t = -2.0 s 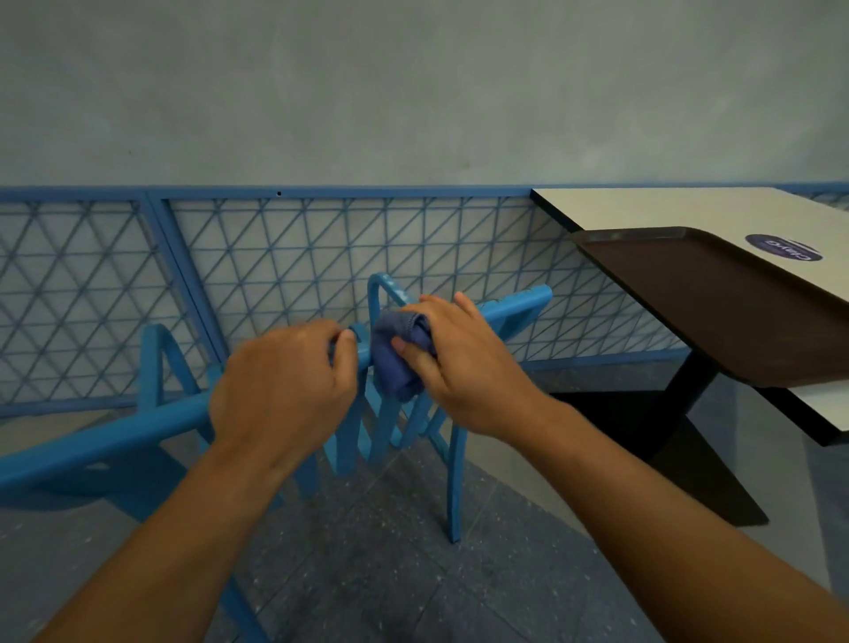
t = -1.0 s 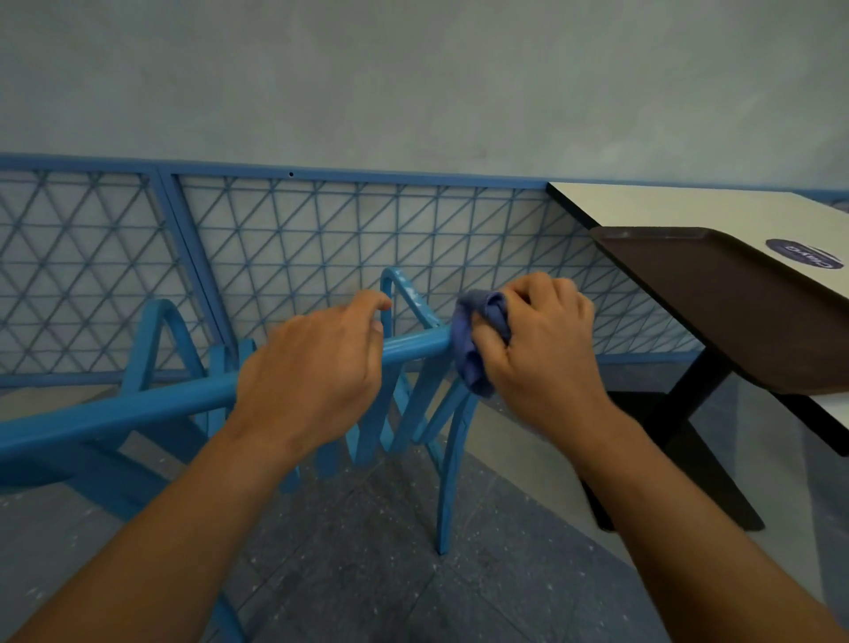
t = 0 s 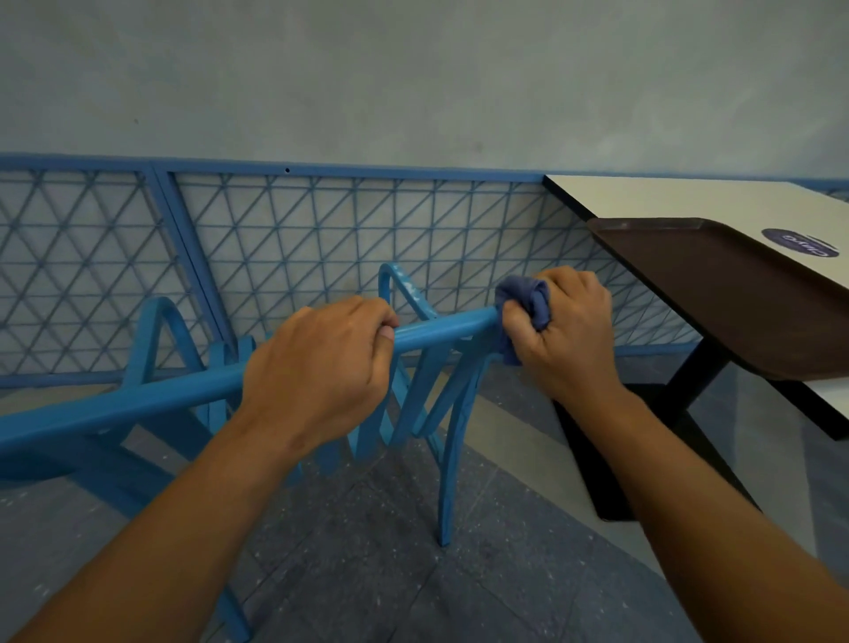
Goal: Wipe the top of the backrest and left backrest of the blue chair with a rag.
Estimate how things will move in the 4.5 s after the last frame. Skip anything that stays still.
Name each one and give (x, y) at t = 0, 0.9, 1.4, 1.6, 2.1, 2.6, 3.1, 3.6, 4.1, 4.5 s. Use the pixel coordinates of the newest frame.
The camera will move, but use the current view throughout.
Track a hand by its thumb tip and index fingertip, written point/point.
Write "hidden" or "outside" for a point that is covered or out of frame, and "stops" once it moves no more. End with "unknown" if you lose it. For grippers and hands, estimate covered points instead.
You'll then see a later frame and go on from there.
blue slatted armchair: (326, 451) (328, 444) (310, 404) (313, 393) (323, 392) (330, 400) (330, 400) (331, 402) (354, 388) (354, 388)
dark blue rag: (523, 310) (517, 311) (468, 297) (468, 300) (496, 305) (505, 292) (517, 297) (525, 297) (518, 366) (496, 431)
left hand: (384, 321)/(392, 329) (433, 326)/(414, 324) (402, 306)/(367, 312) (398, 299)/(368, 306) (411, 298)/(392, 295) (444, 299)/(440, 285) (440, 300)/(439, 286) (441, 301)/(440, 284) (486, 384)/(485, 341) (444, 426)/(429, 399)
right hand: (517, 291)/(531, 308) (496, 314)/(506, 313) (444, 300)/(483, 301) (445, 301)/(485, 305) (476, 312)/(501, 309) (489, 260)/(513, 298) (515, 277)/(505, 285) (538, 271)/(515, 312) (509, 360)/(514, 363) (485, 426)/(492, 416)

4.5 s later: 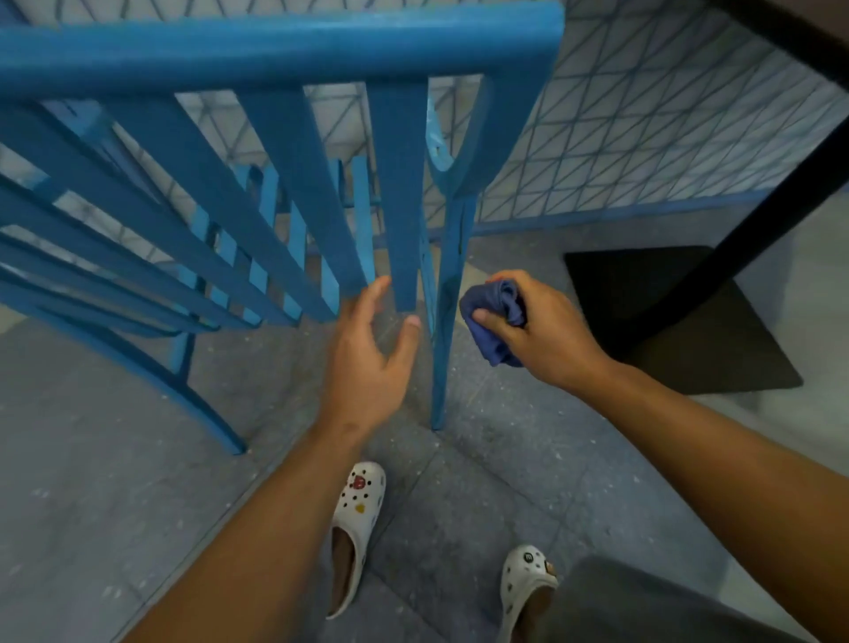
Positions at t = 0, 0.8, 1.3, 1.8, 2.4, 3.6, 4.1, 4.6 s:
dark blue rag: (494, 318) (486, 242) (491, 238) (491, 242) (474, 278) (468, 306) (474, 273) (460, 309)
left hand: (414, 316)/(391, 278) (432, 298)/(405, 257) (436, 314)/(411, 259) (437, 326)/(409, 270) (426, 333)/(405, 274) (423, 331)/(390, 273) (416, 325)/(387, 272) (408, 319)/(385, 270)
right hand: (477, 312)/(489, 297) (470, 221)/(493, 230) (478, 204)/(495, 219) (467, 227)/(496, 227) (453, 267)/(477, 265) (446, 293)/(470, 295) (448, 261)/(479, 266) (438, 288)/(464, 293)

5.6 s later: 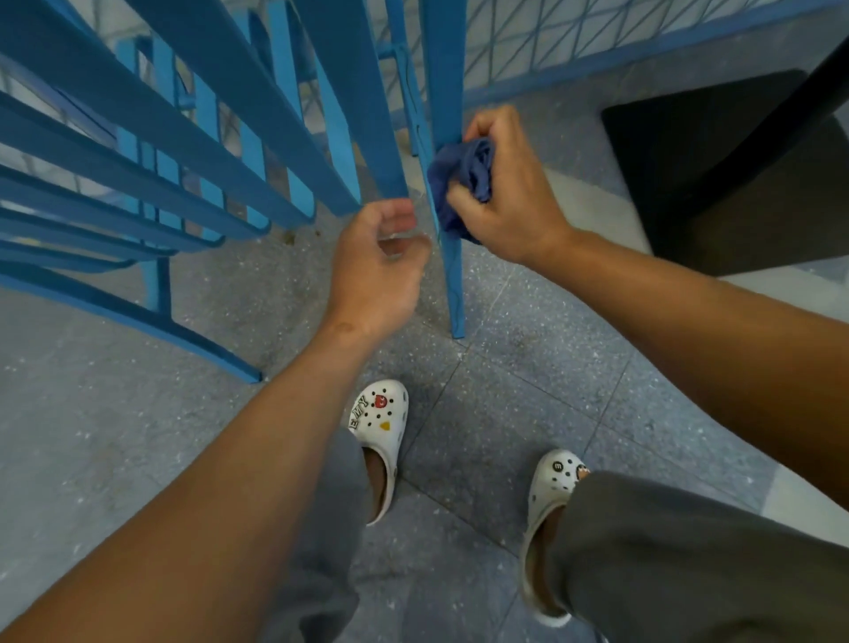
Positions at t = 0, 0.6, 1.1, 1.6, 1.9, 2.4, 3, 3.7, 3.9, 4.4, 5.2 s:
dark blue rag: (460, 182) (467, 206) (469, 253) (467, 281) (461, 245) (472, 276) (475, 274) (471, 321) (477, 289) (473, 315) (468, 312)
left hand: (424, 239)/(414, 206) (431, 239)/(451, 199) (437, 257)/(430, 195) (446, 266)/(430, 201) (452, 271)/(437, 213) (448, 252)/(452, 251) (449, 273)/(438, 298) (445, 270)/(451, 292) (450, 272)/(450, 299) (454, 276)/(440, 295) (453, 278)/(448, 295)
right hand: (459, 180)/(474, 151) (448, 201)/(464, 179) (458, 251)/(475, 238) (457, 275)/(471, 274) (445, 238)/(470, 228) (465, 273)/(474, 266) (473, 275)/(479, 271) (465, 321)/(473, 321) (468, 286)/(473, 280) (474, 309)/(476, 308) (467, 308)/(476, 309)

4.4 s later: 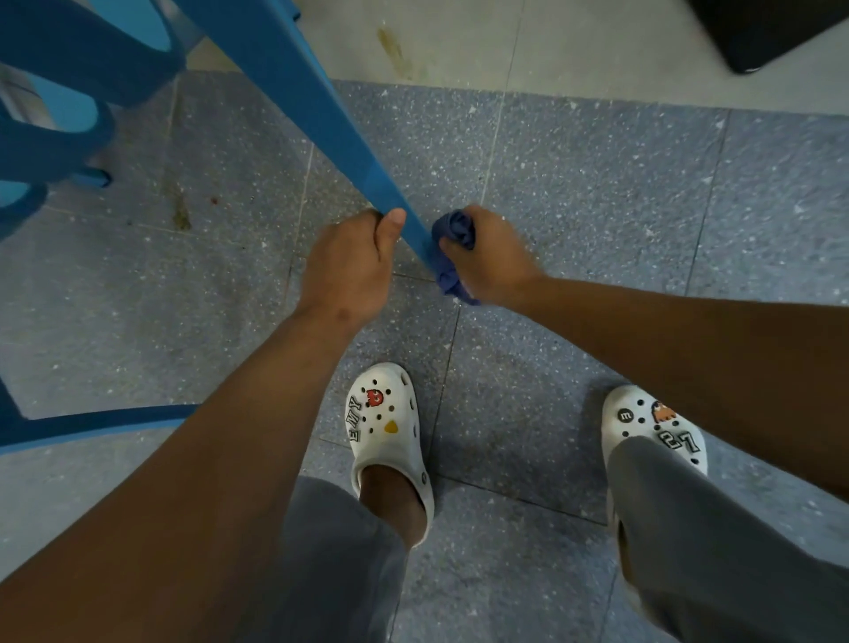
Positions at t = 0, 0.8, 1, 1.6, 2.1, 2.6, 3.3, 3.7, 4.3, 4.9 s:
blue slatted armchair: (80, 53) (80, 53) (80, 53) (80, 53) (80, 53) (80, 53) (80, 53) (80, 53) outside hidden
dark blue rag: (452, 249) (442, 248) (458, 274) (431, 287) (446, 289) (395, 169) hidden hidden hidden hidden
left hand: (394, 204)/(389, 239) (394, 208)/(400, 235) (395, 215)/(400, 238) (393, 215)/(400, 240) (401, 217)/(400, 228) (347, 138)/(376, 191) unknown
right hand: (451, 239)/(453, 236) (438, 244)/(452, 239) (455, 260)/(458, 262) (449, 255)/(445, 260) (461, 270)/(456, 274) (380, 130)/(392, 158) unknown

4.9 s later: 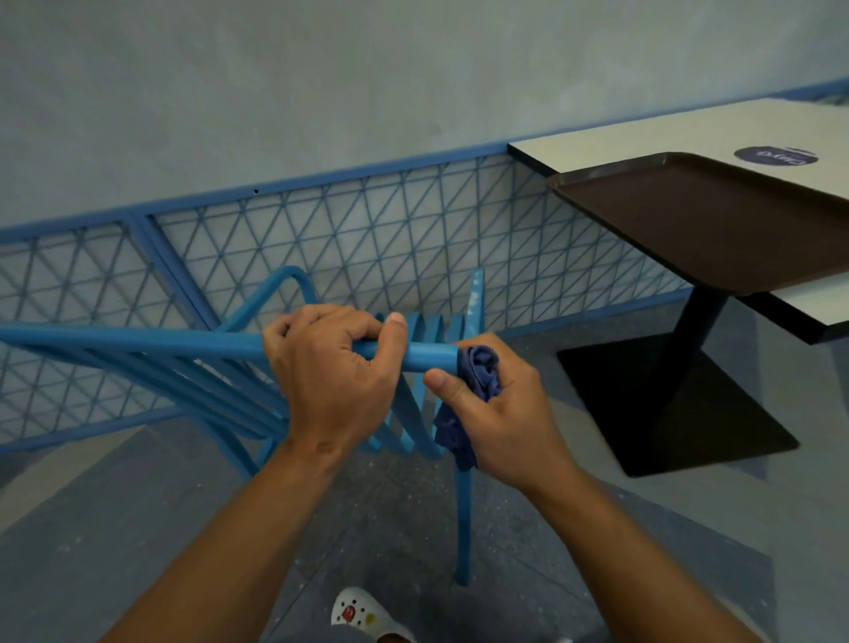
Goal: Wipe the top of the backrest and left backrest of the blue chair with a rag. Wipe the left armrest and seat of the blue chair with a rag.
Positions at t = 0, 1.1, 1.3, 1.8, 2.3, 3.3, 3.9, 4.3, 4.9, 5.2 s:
blue slatted armchair: (272, 404) (373, 394) (376, 402) (378, 365) (362, 350) (338, 366) (349, 361) (351, 359) (336, 379) (347, 363)
dark blue rag: (467, 398) (421, 410) (422, 415) (391, 470) (324, 441) (459, 418) (439, 409) (435, 409) (409, 457) (406, 434)
left hand: (392, 312)/(384, 349) (353, 313)/(229, 306) (355, 318)/(227, 307) (321, 363)/(239, 341) (270, 330)/(228, 311) (260, 399)/(250, 378) (357, 414)/(348, 401) (352, 417)/(345, 408) (296, 452)/(296, 442) (303, 419)/(304, 412)
right hand: (432, 370)/(443, 364) (388, 370)/(377, 366) (390, 373)/(375, 365) (354, 425)/(349, 402) (293, 394)/(301, 368) (440, 371)/(457, 398) (435, 377)/(435, 388) (436, 378)/(433, 388) (410, 422)/(403, 427) (409, 400)/(400, 407)

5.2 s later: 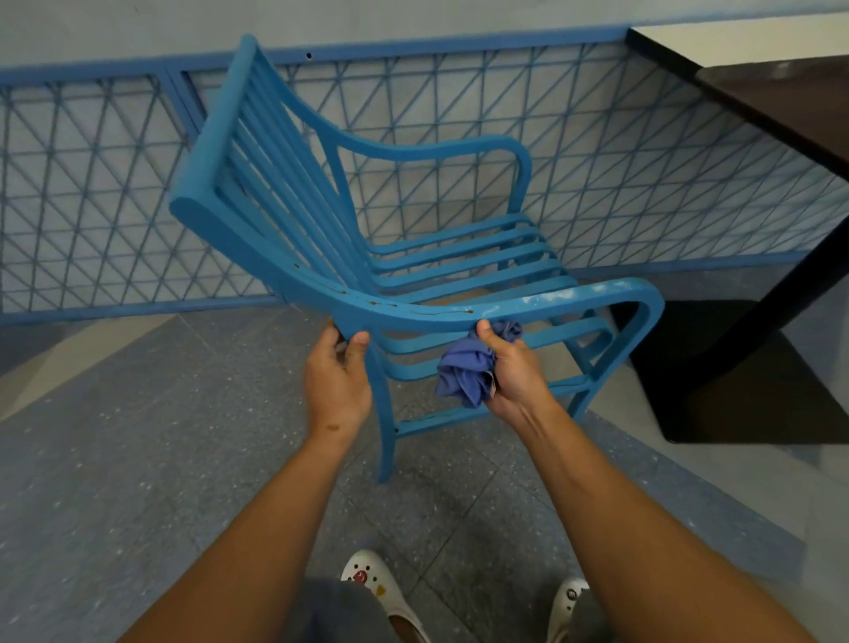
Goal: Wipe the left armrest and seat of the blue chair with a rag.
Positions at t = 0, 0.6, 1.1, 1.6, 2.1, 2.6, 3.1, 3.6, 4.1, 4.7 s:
blue slatted armchair: (418, 274) (405, 255) (420, 259) (426, 258) (409, 260) (379, 256) stops
dark blue rag: (470, 366) (440, 341) (508, 351) (505, 343) (471, 390) (355, 343) (310, 290) (297, 288) (299, 280) (280, 265)
left hand: (360, 331)/(361, 323) (325, 299)/(326, 293) (338, 310)/(337, 301) (341, 303)/(339, 294) (333, 323)/(341, 311) (282, 290)/(291, 272) (256, 262)/(254, 243) (258, 263)/(254, 247) (236, 251)/(232, 244) (236, 253)/(233, 245)
right hand: (478, 329)/(467, 335) (449, 308)/(441, 312) (522, 318)/(499, 328) (522, 313)/(503, 316) (487, 346)/(472, 364) (353, 315)/(344, 304) (294, 253)/(285, 242) (284, 255)/(275, 239) (288, 249)/(276, 238) (268, 229)/(264, 219)

